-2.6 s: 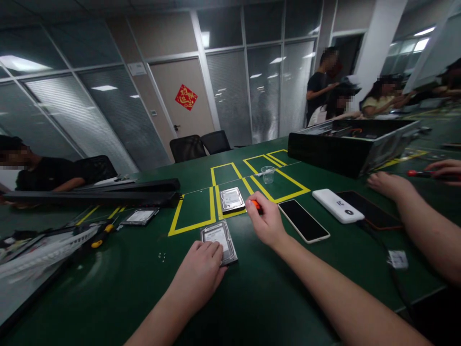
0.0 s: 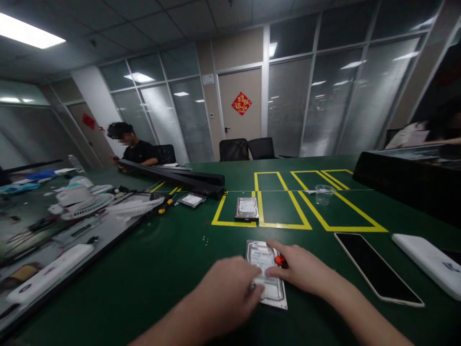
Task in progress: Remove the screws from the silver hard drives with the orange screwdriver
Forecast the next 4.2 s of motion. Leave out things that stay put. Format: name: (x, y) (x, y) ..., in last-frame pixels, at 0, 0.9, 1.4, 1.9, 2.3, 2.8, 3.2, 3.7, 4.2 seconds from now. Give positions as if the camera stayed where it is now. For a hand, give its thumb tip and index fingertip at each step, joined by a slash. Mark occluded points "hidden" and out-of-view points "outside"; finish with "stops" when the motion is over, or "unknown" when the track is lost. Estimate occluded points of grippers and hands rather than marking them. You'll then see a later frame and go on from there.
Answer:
left hand: (263, 285)/(263, 278) (208, 235)/(203, 238) (206, 234)/(202, 238) (237, 230)/(236, 234) (246, 240)/(250, 241) (244, 244)/(248, 245) stops

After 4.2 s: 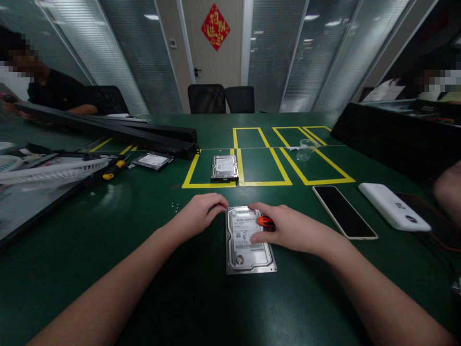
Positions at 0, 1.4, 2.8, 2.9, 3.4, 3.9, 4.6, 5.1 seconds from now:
orange screwdriver: (265, 222) (265, 223) (232, 170) (234, 169) (231, 172) (228, 169) (225, 169) (222, 172)
left hand: (225, 207)/(229, 210) (224, 210)/(229, 211) (228, 216)/(230, 208) (228, 216)/(230, 208) (227, 216)/(230, 209) (227, 217)/(230, 209) (218, 192)/(224, 188) (228, 217)/(231, 205)
right hand: (252, 240)/(249, 207) (252, 240)/(248, 207) (227, 148)/(225, 168) (228, 147)/(226, 167) (226, 152)/(225, 171) (227, 149)/(222, 170) (225, 147)/(216, 163) (218, 150)/(214, 166)

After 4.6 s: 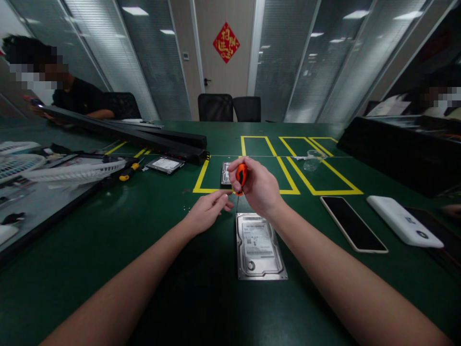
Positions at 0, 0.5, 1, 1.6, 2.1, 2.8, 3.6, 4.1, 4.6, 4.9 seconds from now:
left hand: (230, 198)/(235, 194) (239, 222)/(242, 211) (236, 221)/(242, 211) (230, 211)/(238, 207) (230, 217)/(240, 205) (228, 213)/(240, 201) (239, 223)/(243, 213) stops
right hand: (243, 156)/(233, 171) (237, 159)/(232, 173) (235, 162)/(232, 175) (224, 170)/(237, 170) (226, 168)/(238, 170) (228, 167)/(236, 169) (229, 164)/(236, 170) (234, 160)/(233, 172) (237, 161)/(232, 173) (224, 170)/(235, 173)

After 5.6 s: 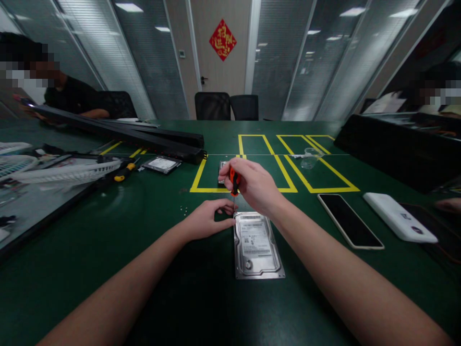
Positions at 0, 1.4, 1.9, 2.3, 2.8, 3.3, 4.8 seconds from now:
right hand: (229, 157)/(225, 175) (225, 162)/(226, 172) (221, 165)/(229, 173) (227, 162)/(229, 172) (225, 165)/(229, 171) (222, 167)/(233, 171) (226, 161)/(233, 170)

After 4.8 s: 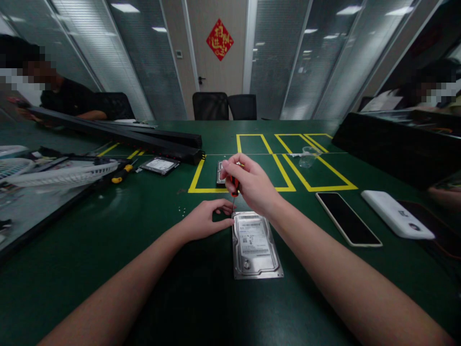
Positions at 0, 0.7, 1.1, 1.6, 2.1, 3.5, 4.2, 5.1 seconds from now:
orange screwdriver: (236, 180) (233, 181) (234, 179) (234, 179) (232, 180) (274, 162) (290, 203) (273, 224)
left hand: (235, 222)/(238, 211) (235, 221)/(238, 211) (235, 222)/(238, 211) (235, 222)/(238, 211) (235, 222)/(238, 211) (179, 201)/(177, 203) (193, 199)/(190, 202) (250, 213)/(249, 218)
right hand: (223, 161)/(230, 169) (223, 162)/(225, 174) (228, 160)/(222, 175) (228, 158)/(223, 175) (226, 161)/(222, 176) (263, 130)/(269, 165) (273, 200)/(280, 205) (258, 218)/(251, 218)

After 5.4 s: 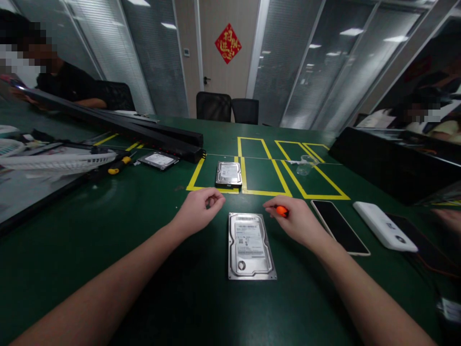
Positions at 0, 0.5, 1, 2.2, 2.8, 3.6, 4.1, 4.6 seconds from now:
orange screwdriver: (282, 211) (276, 214) (275, 216) (301, 183) (282, 183) (283, 184) (281, 185) (278, 189)
left hand: (223, 200)/(223, 205) (220, 198)/(219, 202) (221, 199)/(219, 203) (231, 217)/(229, 206) (236, 225)/(233, 215) stops
right hand: (270, 210)/(264, 208) (268, 214)/(261, 216) (269, 216)/(261, 219) (310, 167)/(299, 176) (283, 164)/(279, 179) (285, 164)/(281, 179) (276, 174)/(282, 177) (280, 170)/(276, 176)

